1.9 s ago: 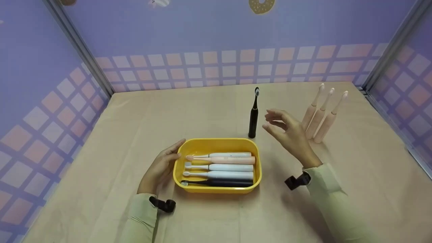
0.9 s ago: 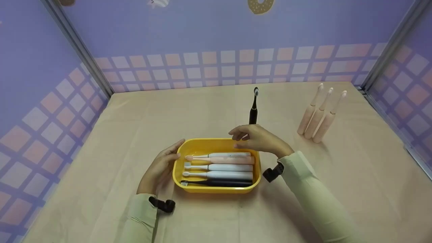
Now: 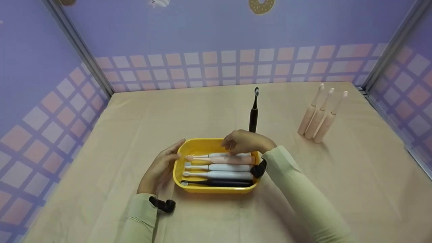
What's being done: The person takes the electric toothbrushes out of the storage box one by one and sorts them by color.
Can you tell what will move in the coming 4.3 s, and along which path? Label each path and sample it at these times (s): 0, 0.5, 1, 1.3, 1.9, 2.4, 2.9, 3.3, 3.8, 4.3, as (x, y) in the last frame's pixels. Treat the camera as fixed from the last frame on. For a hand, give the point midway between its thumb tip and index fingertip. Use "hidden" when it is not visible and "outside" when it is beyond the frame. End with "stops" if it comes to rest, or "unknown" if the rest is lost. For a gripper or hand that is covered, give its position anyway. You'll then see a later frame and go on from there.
right hand: (224, 148) (223, 154) (224, 156) (224, 156) (226, 156) stops

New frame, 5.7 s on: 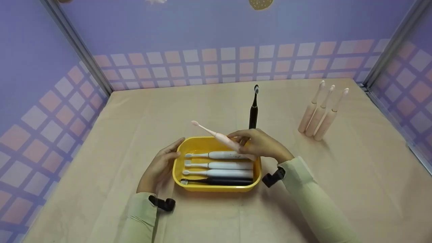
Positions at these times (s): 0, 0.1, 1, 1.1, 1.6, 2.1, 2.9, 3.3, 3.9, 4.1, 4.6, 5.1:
pink electric toothbrush: (225, 140) (226, 138) (238, 124) (241, 123) (257, 119) (269, 117) (290, 112) (296, 113) (302, 115) (303, 115) (307, 117) (309, 119)
right hand: (230, 141) (231, 140) (242, 129) (245, 128) (258, 124) (269, 122) (289, 117) (294, 119) (300, 120) (301, 120) (305, 122) (305, 123)

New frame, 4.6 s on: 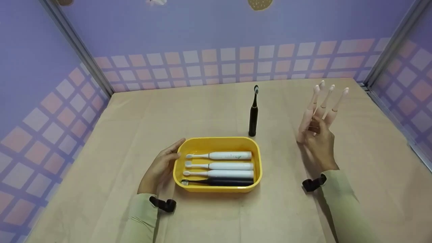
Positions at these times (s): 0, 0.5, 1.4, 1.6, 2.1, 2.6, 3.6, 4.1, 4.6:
right hand: (306, 121) (306, 123) (307, 124) (306, 124) (306, 123) (307, 119) (311, 111) (284, 117) (262, 120)

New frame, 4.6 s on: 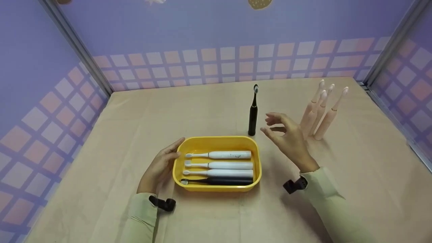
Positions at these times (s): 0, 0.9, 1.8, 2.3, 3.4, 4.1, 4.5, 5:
right hand: (261, 120) (233, 131) (224, 143) (222, 147) (228, 152) (226, 153) stops

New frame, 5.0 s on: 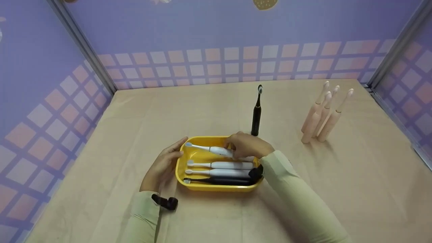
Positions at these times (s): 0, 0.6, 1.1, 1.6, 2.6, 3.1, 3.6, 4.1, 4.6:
white electric toothbrush with blue bristles: (220, 151) (223, 145) (227, 139) (235, 127) (264, 116) (279, 115) (299, 116) (319, 116) (338, 116)
right hand: (227, 151) (230, 146) (233, 142) (239, 133) (264, 123) (278, 122) (296, 121) (314, 120) (331, 119)

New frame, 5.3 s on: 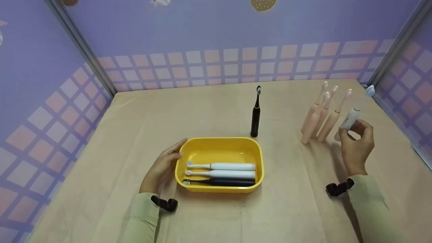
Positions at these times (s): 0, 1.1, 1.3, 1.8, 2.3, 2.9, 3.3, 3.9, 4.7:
white electric toothbrush with blue bristles: (351, 117) (357, 116) (360, 116) stops
right hand: (346, 121) (352, 119) (355, 119) (354, 120) (353, 121) (356, 121) (360, 121) (345, 114) (288, 123)

